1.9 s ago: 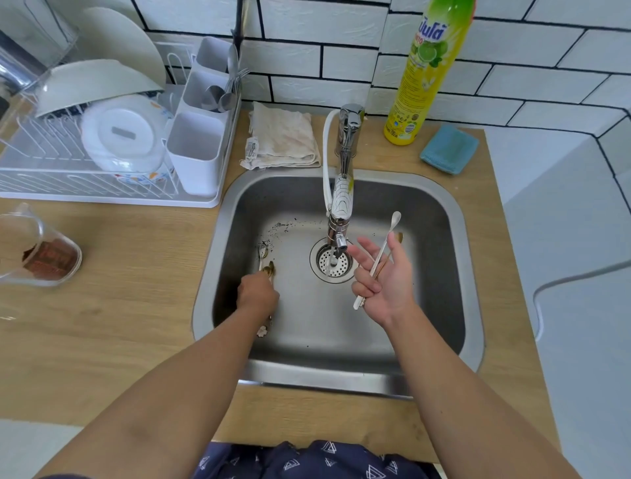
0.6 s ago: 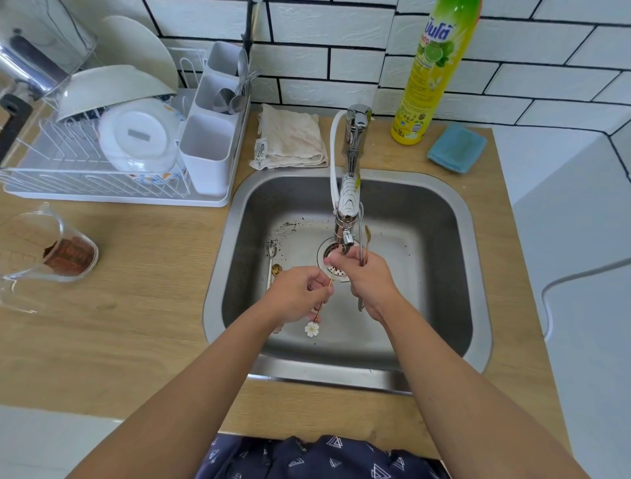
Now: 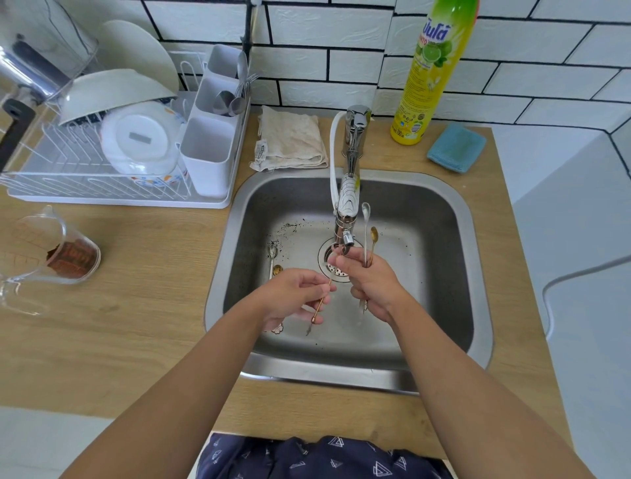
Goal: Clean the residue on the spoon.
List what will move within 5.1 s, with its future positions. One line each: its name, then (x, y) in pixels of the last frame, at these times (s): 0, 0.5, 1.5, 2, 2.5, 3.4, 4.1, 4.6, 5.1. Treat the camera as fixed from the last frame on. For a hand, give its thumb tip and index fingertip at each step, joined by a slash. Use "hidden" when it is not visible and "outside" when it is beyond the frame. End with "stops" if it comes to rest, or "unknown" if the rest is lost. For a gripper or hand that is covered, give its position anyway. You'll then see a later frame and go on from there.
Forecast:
bunch of long silver and gold spoons: (367, 256) (361, 255) (355, 261) (367, 251) (427, 251) (355, 263) (373, 254) (374, 257) (354, 261)
gold spoon with flower end: (322, 295) (319, 291) (315, 289) (319, 280) (374, 250) (328, 267) (330, 268) (324, 277) (312, 287)
left hand: (329, 289)/(334, 291) (323, 285)/(331, 289) (318, 287)/(329, 289) (324, 275)/(332, 280) (342, 246)/(347, 262) (316, 268)/(315, 270) (321, 274)/(319, 277) (314, 292)/(309, 287) (300, 316)/(294, 305)
right hand: (335, 259)/(336, 256) (339, 251)/(332, 252) (337, 254)/(326, 259) (341, 249)/(338, 252) (409, 244)/(402, 247) (323, 261)/(323, 262) (349, 247)/(342, 252) (338, 254)/(340, 250) (332, 256)/(328, 254)

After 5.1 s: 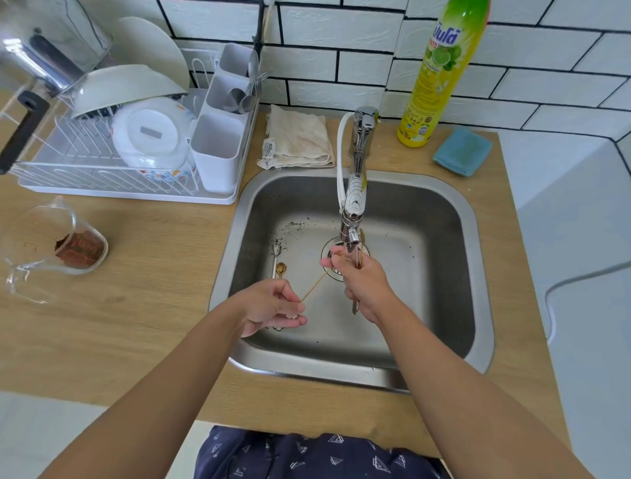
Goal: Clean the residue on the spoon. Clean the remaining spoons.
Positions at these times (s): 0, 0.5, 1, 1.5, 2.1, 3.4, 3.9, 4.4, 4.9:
bunch of long silver and gold spoons: (358, 261) (382, 255) (429, 251) (384, 249) (396, 257) (366, 254) (358, 259) stops
gold spoon with flower end: (315, 284) (327, 273) (378, 256) (370, 263) hidden hidden hidden hidden hidden
gold spoon with flower end: (279, 294) (279, 294) (279, 294) (279, 294) (280, 295) (334, 291) (329, 290) (326, 292) (324, 287)
left hand: (303, 313)/(296, 302) (309, 283)/(313, 288) (352, 265)/(352, 267) (362, 288)/(350, 279) (290, 280)/(285, 273) (342, 277)/(342, 279) (334, 278)/(337, 280) (336, 283)/(340, 286) (332, 273)/(341, 280)
right hand: (336, 255)/(332, 252) (358, 242)/(359, 256) (415, 231)/(403, 240) (379, 234)/(359, 247) (390, 244)/(383, 255) (342, 251)/(346, 252) (334, 256)/(333, 254) (340, 251)/(336, 259) (342, 250)/(335, 262)

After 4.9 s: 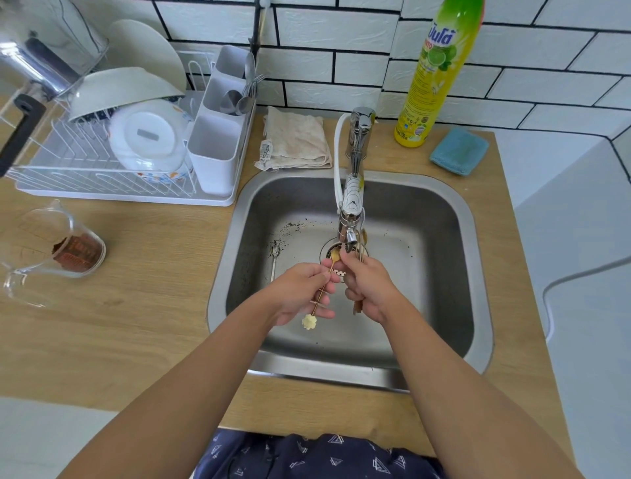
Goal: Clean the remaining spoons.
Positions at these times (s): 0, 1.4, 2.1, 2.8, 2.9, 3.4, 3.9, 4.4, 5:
bunch of long silver and gold spoons: (360, 260) (428, 255) (424, 258) (367, 262) (375, 260) (370, 257) (353, 262) (367, 257) (421, 248)
gold spoon with flower end: (322, 288) (382, 251) (380, 254) (331, 270) (335, 268) (322, 280) (314, 283) (318, 278) (383, 248)
left hand: (331, 274)/(340, 281) (351, 246)/(358, 253) (349, 261)/(351, 259) (321, 276)/(323, 277) (325, 270)/(328, 277) (311, 293)/(321, 293) (294, 305)/(298, 315) (303, 286)/(299, 298) (353, 263)/(359, 258)
right hand: (341, 251)/(334, 262) (412, 243)/(405, 247) (399, 244)/(399, 244) (334, 256)/(336, 255) (340, 254)/(343, 255) (340, 253)/(345, 250) (335, 257)/(332, 251) (345, 245)/(346, 259) (401, 232)/(396, 237)

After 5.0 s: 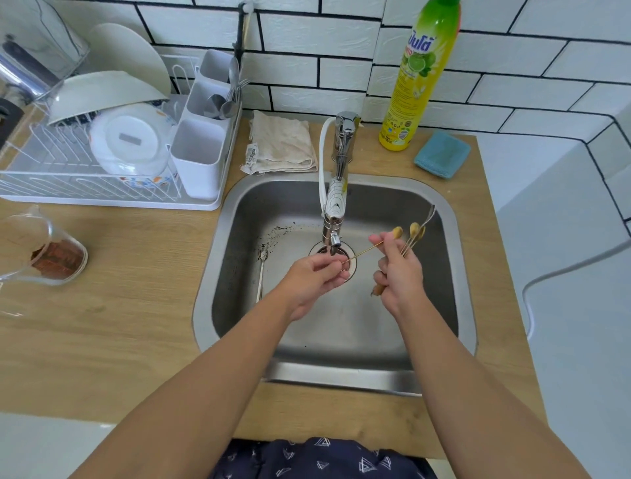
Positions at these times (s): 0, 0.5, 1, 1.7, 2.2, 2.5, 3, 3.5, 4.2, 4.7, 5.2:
bunch of long silver and gold spoons: (406, 250) (373, 250) (382, 260) (360, 270) (347, 261) (352, 258) (349, 263) (346, 260) (341, 267) (393, 253) (434, 257)
gold spoon with flower end: (368, 250) (359, 265) hidden hidden hidden hidden hidden hidden hidden hidden hidden
long slim silver spoon: (259, 284) (259, 284) (262, 281) (317, 306) (310, 300) (306, 303) (306, 306) (296, 300) (295, 301) (337, 264) (377, 255)
left hand: (340, 266)/(346, 260) (349, 289)/(348, 273) (262, 284)/(264, 271) (327, 295)/(330, 288) (319, 288)/(323, 282) (318, 287)/(320, 281) (318, 290)/(322, 285) (313, 276)/(321, 283) (310, 273)/(320, 285) (324, 270)/(327, 278) (343, 254)/(353, 259)
right hand: (387, 234)/(382, 239) (367, 237)/(355, 252) (373, 240)/(365, 253) (330, 266)/(335, 261) (325, 255)/(320, 257) (328, 250)/(325, 249) (329, 252)/(323, 259) (322, 256)/(321, 252) (321, 259)/(316, 262) (377, 241)/(372, 245) (420, 245)/(417, 248)

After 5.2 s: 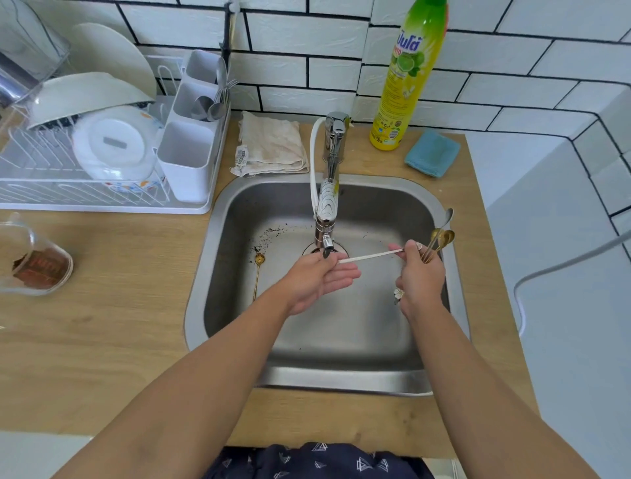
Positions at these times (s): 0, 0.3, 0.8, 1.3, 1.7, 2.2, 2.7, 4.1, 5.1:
bunch of long silver and gold spoons: (426, 256) (413, 258) (357, 269) (343, 266) (345, 263) (343, 258) (351, 258) (366, 256) (342, 265)
long slim silver spoon: (370, 256) (356, 255) (326, 268) (304, 277) (296, 283) (290, 286) (298, 284) (368, 263) hidden
gold spoon with flower end: (256, 284) (256, 284) (256, 284) (256, 284) (256, 284) (256, 284) (256, 284) (256, 284) (309, 289)
left hand: (335, 255)/(346, 260) (328, 248)/(328, 266) (319, 274)/(324, 285) (301, 277)/(300, 293) (292, 280)/(276, 307) (285, 285)/(278, 309) (292, 287)/(288, 306) (336, 280)/(316, 287) (312, 288)/(312, 285)
right hand: (411, 245)/(408, 247) (398, 250)/(396, 253) (327, 265)/(327, 267) (309, 263)/(313, 260) (326, 252)/(320, 262) (321, 253)/(315, 256) (335, 247)/(324, 249) (364, 246)/(352, 251) (313, 256)/(322, 255)

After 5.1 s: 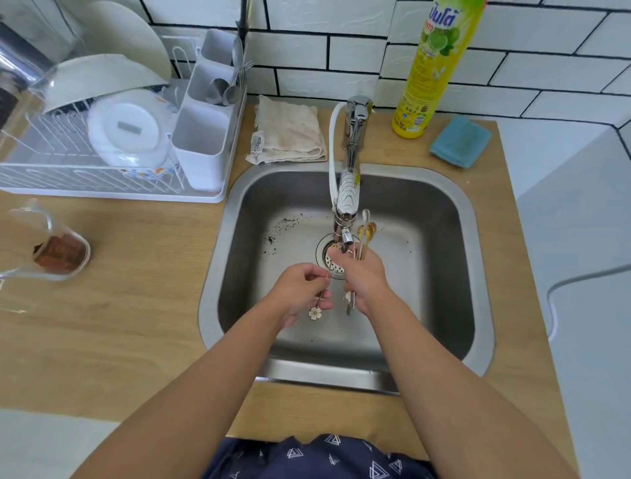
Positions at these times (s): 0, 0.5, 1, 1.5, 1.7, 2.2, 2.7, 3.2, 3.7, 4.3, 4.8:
bunch of long silver and gold spoons: (359, 259) (354, 260) (353, 260) (354, 260) (357, 260) (354, 262) (354, 261) (353, 261) (355, 257) (422, 256) (418, 257)
gold spoon with flower end: (324, 283) (322, 287) (321, 288) (320, 291) (326, 290) (314, 282) (315, 278) (315, 281) (312, 280) (371, 252) (368, 251)
left hand: (327, 282)/(328, 279) (326, 285)/(326, 282) (323, 285)/(326, 284) (323, 286)/(326, 285) (327, 286)/(330, 285) (313, 282)/(323, 282) (311, 274)/(323, 280) (314, 280)/(325, 285) (310, 279)/(321, 287) (350, 250)/(356, 254) (338, 241)/(344, 254)
right hand: (330, 249)/(339, 248) (328, 248)/(324, 249) (338, 241)/(327, 252) (331, 249)/(324, 255) (344, 243)/(331, 252) (333, 251)/(325, 248) (330, 250)/(326, 249) (336, 245)/(326, 253) (337, 243)/(326, 251) (405, 235)/(396, 245) (400, 241)/(395, 248)

